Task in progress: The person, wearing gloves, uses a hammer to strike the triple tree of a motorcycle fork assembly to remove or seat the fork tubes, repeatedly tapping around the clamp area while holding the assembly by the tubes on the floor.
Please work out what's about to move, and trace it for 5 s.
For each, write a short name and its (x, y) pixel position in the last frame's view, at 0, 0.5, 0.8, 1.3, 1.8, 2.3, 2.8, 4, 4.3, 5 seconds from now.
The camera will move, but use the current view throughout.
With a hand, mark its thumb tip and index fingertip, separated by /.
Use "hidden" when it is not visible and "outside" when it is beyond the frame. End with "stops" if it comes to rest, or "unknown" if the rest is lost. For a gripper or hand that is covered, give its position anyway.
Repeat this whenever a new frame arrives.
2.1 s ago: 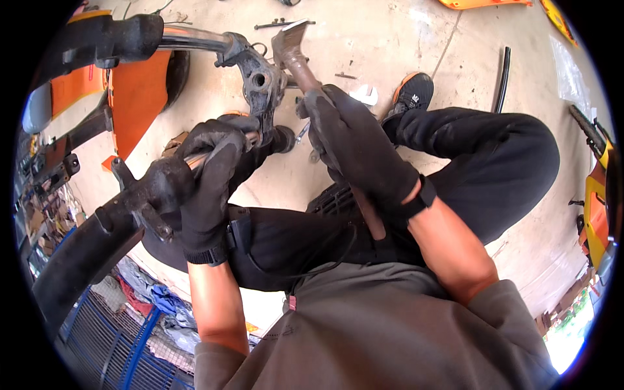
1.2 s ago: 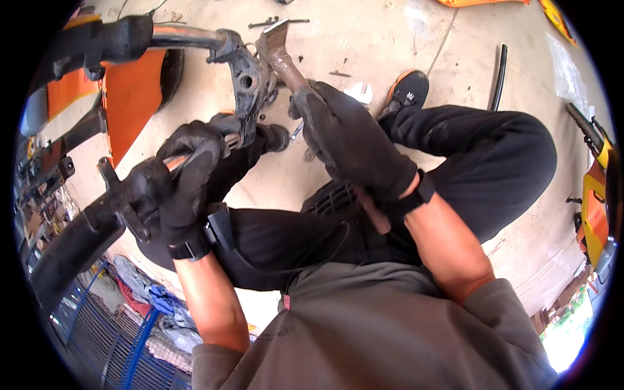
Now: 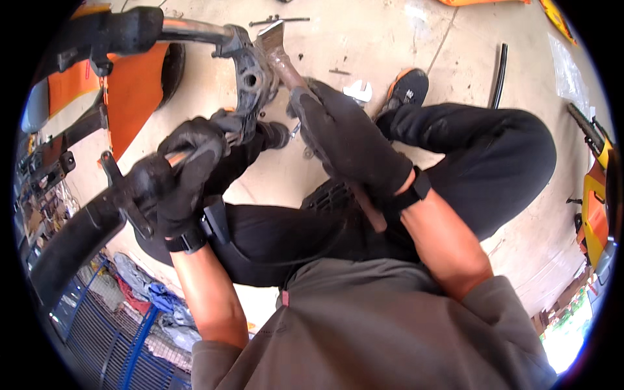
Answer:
rusty metal hammer: (303, 94) (299, 99) (299, 96) (304, 88) (304, 106) (305, 100) (297, 104) (305, 98) (299, 98) (350, 81)
left hand: (213, 151)/(216, 148) (214, 153)/(220, 150) (214, 150)/(220, 149) (228, 138)/(235, 133) (244, 134)/(246, 126) (256, 126)/(259, 117) (255, 125)/(255, 116) (258, 122)/(258, 113) (256, 122)/(254, 112) (215, 139)/(218, 140)
right hand: (302, 99)/(295, 115) (301, 105)/(297, 117) (299, 99)/(293, 116) (306, 95)/(299, 108) (306, 108)/(299, 122) (307, 103)/(300, 115) (302, 106)/(295, 121) (306, 100)/(301, 116) (302, 99)/(298, 112) (338, 74)/(351, 76)

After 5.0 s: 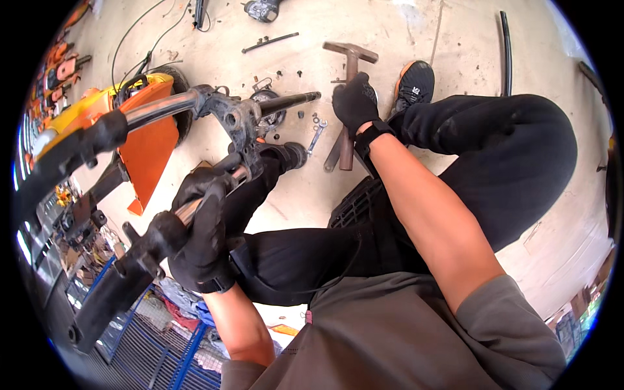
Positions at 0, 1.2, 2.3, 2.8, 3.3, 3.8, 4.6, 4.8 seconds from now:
motorcycle fork assembly: (236, 121) (220, 119) (52, 235) (90, 212) (68, 235) (66, 248) (72, 266) (97, 293)
rusty metal hammer: (350, 90) (364, 97) stops
left hand: (218, 186)/(223, 185) (176, 227)/(181, 228) (206, 360)/(179, 325) (206, 340)/(184, 291) (235, 380)/(200, 332) outside/(197, 335) outside/(218, 344) outside/(215, 340)
right hand: (338, 83)/(352, 82) (204, 158)/(199, 168) (191, 389)/(179, 352) (201, 376)/(192, 336) (208, 387)/(200, 343) outside/(202, 364) outside/(218, 369) outside/(220, 368)

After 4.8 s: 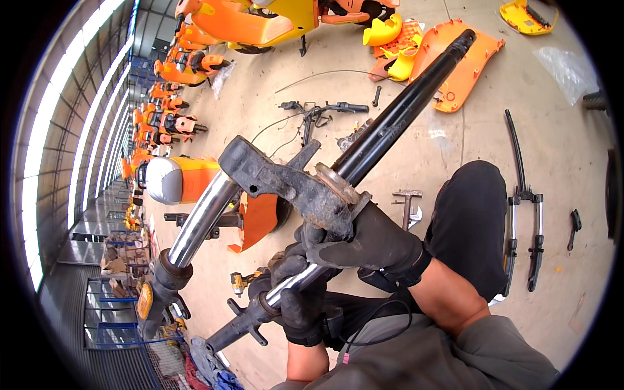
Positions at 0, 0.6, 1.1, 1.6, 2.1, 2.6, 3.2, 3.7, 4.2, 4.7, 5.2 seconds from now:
motorcycle fork assembly: (302, 190) (293, 196) (289, 181) (290, 173) (303, 181) (307, 181) (312, 181) (311, 182) (314, 179) (318, 188) (329, 174)
left hand: (282, 297)/(296, 259) (279, 251)/(296, 229) (304, 232)/(318, 207) (310, 221)/(324, 202) unknown
right hand: (313, 256)/(309, 234) (308, 253)/(301, 216) (310, 231)/(308, 193) (311, 223)/(312, 188) (312, 223)/(322, 192) (310, 225)/(321, 193) (309, 225)/(321, 196) (308, 229)/(319, 197) (312, 228)/(326, 194) (321, 232)/(325, 196) (330, 234)/(327, 195)

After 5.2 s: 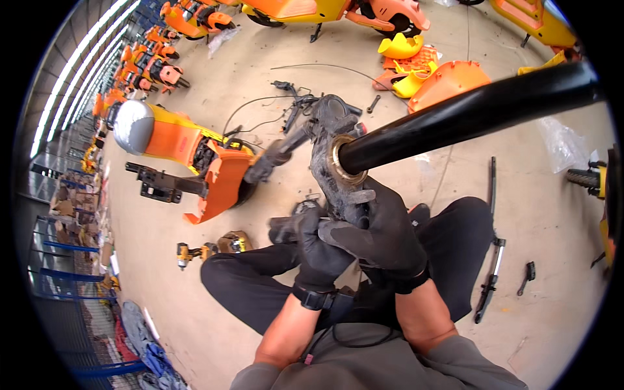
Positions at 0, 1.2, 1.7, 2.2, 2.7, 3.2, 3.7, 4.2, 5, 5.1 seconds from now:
motorcycle fork assembly: (334, 166) (278, 165) (286, 164) (306, 159) (311, 160) (303, 165) (318, 170) (319, 177) (312, 194) (313, 192)
left hand: (325, 213)/(340, 187) (197, 269)/(208, 252) (188, 263)/(204, 252) (203, 259)/(221, 248) (206, 261)/(230, 246) (202, 200)/(224, 226) (289, 182)/(284, 192) (296, 193)/(291, 195) (196, 181)/(207, 191) (198, 176)/(207, 187)
right hand: (330, 231)/(332, 187) (261, 236)/(252, 214) (268, 224)/(256, 208) (296, 211)/(273, 205) (303, 207)/(278, 203) (291, 194)/(269, 191) (311, 183)/(299, 184) (313, 189)/(300, 186) (318, 223)/(309, 237) (339, 227)/(341, 235)

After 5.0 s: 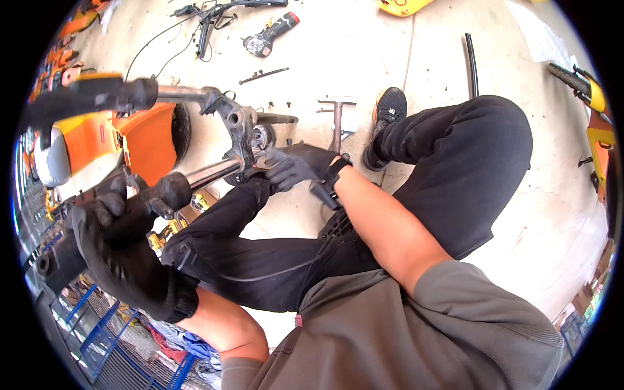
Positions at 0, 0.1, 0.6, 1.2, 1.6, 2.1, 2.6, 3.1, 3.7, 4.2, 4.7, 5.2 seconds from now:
motorcycle fork assembly: (241, 127) (240, 124) (229, 121) (232, 118) (221, 131) (226, 122) (229, 121) (223, 124) stops
rusty metal hammer: (337, 125) (337, 125) (338, 130) (317, 100) (308, 123) (261, 135) stops
left hand: (81, 215)/(100, 214) (80, 207)/(98, 209) (60, 213)/(68, 195) (89, 192)/(79, 172) (74, 180)/(85, 195) (70, 201)/(81, 204) (69, 211)/(71, 186) (73, 201)/(82, 207) (76, 203)/(86, 216) (76, 201)/(84, 213) stops
right hand: (272, 147)/(270, 165) (300, 139)/(306, 147) (335, 121)/(345, 118) (317, 88)/(321, 87) (291, 94)/(285, 105) (268, 127)/(265, 137) (263, 132)/(269, 145) (264, 134)/(271, 145) (267, 137)/(270, 146) (269, 133)/(271, 142) (267, 135)/(272, 145) (267, 140)/(271, 145)

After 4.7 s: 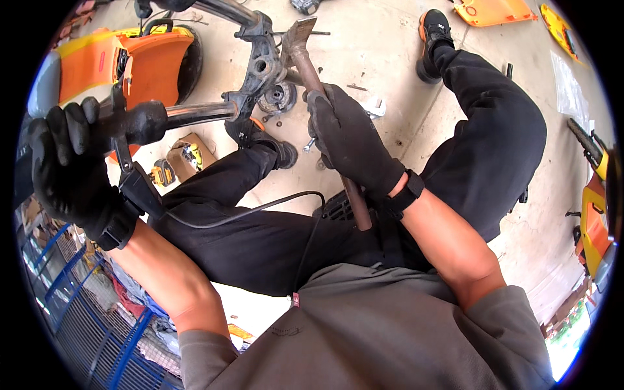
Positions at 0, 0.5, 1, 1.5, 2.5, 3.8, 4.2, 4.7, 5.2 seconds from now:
left hand: (43, 139)/(52, 156) (42, 141)/(51, 156) (41, 137)/(52, 155) (41, 138)/(52, 159) (40, 138)/(53, 128) (43, 158)/(51, 134) (41, 163)/(47, 129) stops

